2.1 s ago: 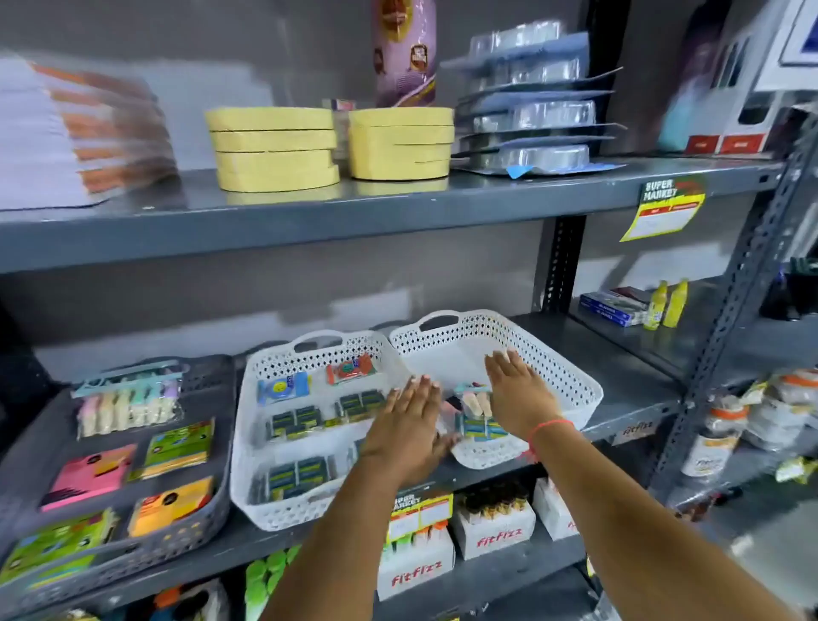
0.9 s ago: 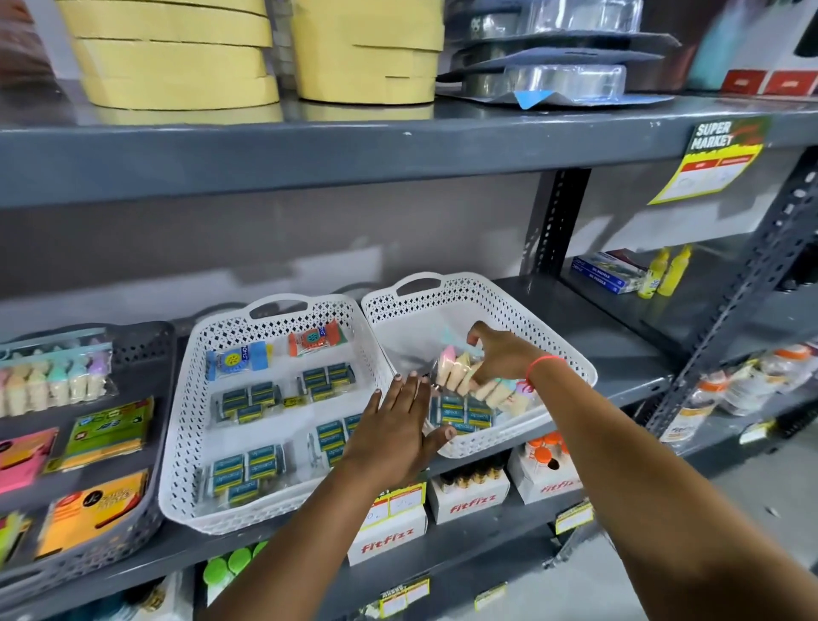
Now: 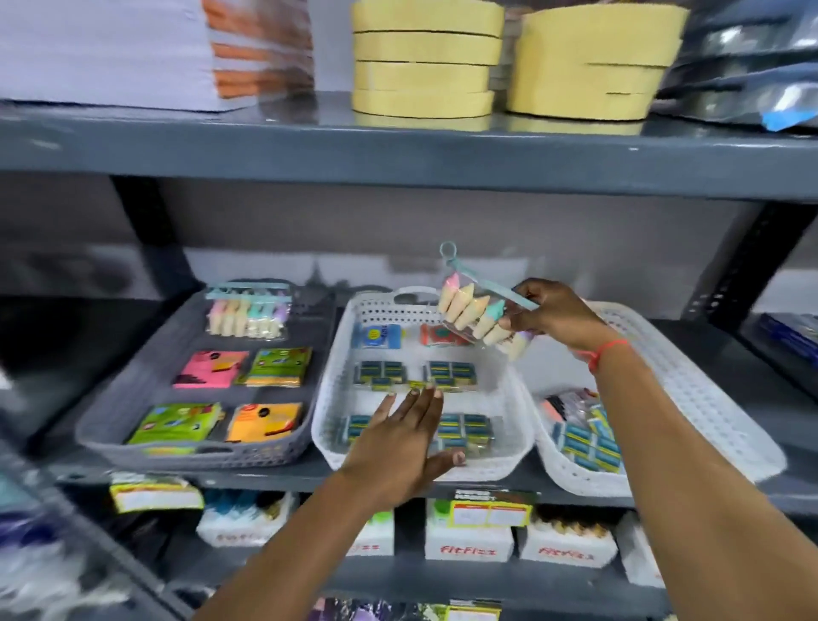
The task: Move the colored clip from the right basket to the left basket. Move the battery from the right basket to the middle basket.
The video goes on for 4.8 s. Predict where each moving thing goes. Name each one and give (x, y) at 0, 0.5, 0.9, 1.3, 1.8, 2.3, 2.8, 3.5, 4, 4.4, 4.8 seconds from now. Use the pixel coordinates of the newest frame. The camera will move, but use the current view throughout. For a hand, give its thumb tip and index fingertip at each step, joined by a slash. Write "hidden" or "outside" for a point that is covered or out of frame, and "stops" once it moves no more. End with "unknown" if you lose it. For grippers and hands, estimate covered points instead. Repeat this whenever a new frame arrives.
pack of pastel highlighters with teal zip: (486, 314) (258, 310) (235, 318) (247, 315) (245, 327) stops
green and blue battery pack: (583, 444) (583, 444) (583, 444) (583, 444) (583, 444) (583, 444) (583, 444) (585, 449) (563, 408) (549, 396) (549, 394)
left hand: (472, 457)/(445, 384) (220, 416)/(216, 406) (179, 394)/(189, 388) (169, 404)/(189, 366) (186, 415)/(199, 427) (248, 397)/(250, 385) (474, 434)/(454, 439) (502, 450)/(482, 389) (499, 451)/(479, 393) (500, 453)/(479, 393) (477, 447)/(445, 442)
right hand: (502, 327)/(507, 311) (282, 299)/(284, 290) (254, 311)/(251, 300) (267, 302)/(276, 291) (256, 314)/(270, 300) (289, 295)/(303, 282) (504, 329)/(509, 320) (562, 454)/(558, 425) (575, 386)/(537, 376) (556, 440)/(562, 392) (576, 421)/(572, 402)

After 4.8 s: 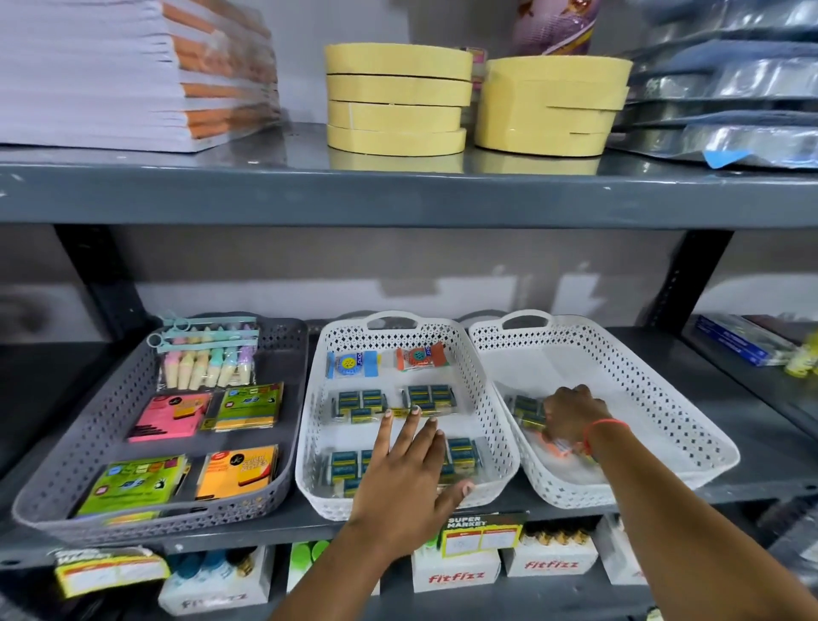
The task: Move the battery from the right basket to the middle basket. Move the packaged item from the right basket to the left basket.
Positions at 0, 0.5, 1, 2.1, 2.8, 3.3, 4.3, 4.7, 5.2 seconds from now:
green and blue battery pack: (528, 411) (471, 332) (348, 397) (358, 396) stops
green and blue battery pack: (590, 448) (590, 448) (590, 448) (581, 447) (474, 345) (418, 395) (433, 395) stops
pink and white striped sticky note pack: (557, 444) (557, 444) (557, 444) (557, 444) (557, 444) (557, 444) (546, 421) (547, 389) (354, 322)
left hand: (469, 474)/(433, 471) (379, 458)/(348, 456) (359, 462)/(329, 404) (559, 501)/(535, 416) (487, 475)/(462, 399) (415, 470)/(389, 406) (547, 494)/(521, 423) (521, 479)/(500, 421) (318, 454)/(307, 400)
right hand: (554, 434)/(548, 416) (477, 363)/(490, 364) (369, 416)/(377, 407) (581, 470)/(596, 425) (485, 369)/(471, 322) (440, 411)/(406, 374) (534, 451)/(567, 415) (540, 418)/(567, 371) (361, 363)/(377, 296)

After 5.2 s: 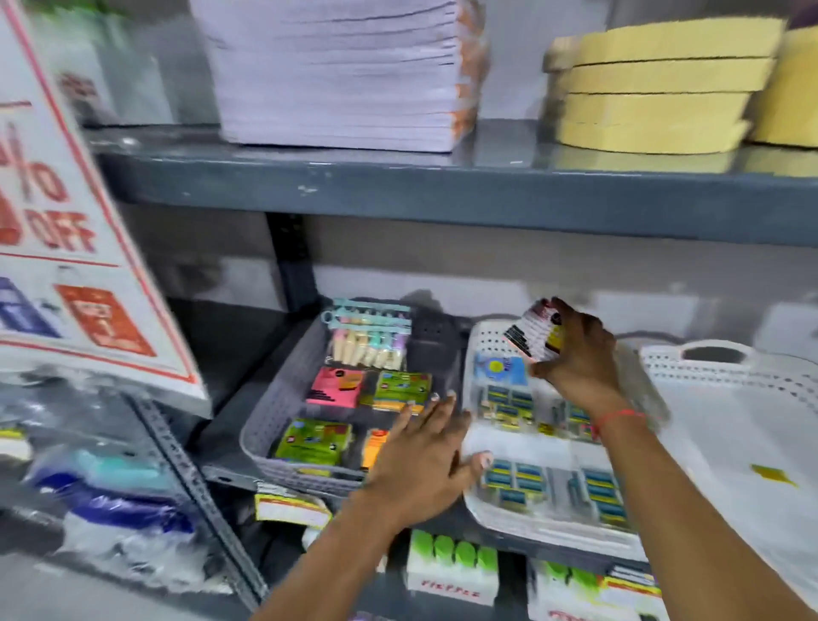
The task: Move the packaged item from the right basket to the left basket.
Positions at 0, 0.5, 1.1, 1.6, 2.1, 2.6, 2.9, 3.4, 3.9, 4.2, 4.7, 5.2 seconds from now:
pink and white striped sticky note pack: (538, 330) (336, 366) (312, 377) (340, 384) (332, 383) stops
left hand: (502, 463)/(474, 401) (318, 413)/(312, 435) (305, 375)/(306, 381) (306, 338)/(320, 352) (367, 339)/(374, 358) (383, 337)/(385, 355) (474, 323)/(488, 351) (505, 355)/(492, 381) (575, 362)/(563, 394) (571, 370)/(561, 399) (570, 374)/(557, 404) (574, 379)/(564, 405)
right hand: (529, 373)/(553, 304) (352, 399)/(347, 342) (332, 405)/(334, 365) (344, 376)/(353, 369) (425, 364)/(426, 368) (443, 352)/(434, 345) (536, 366)/(535, 383) (525, 377)/(523, 393) (610, 386)/(597, 395) (602, 390)/(598, 407) (608, 399)/(590, 407) (614, 399)/(598, 405)

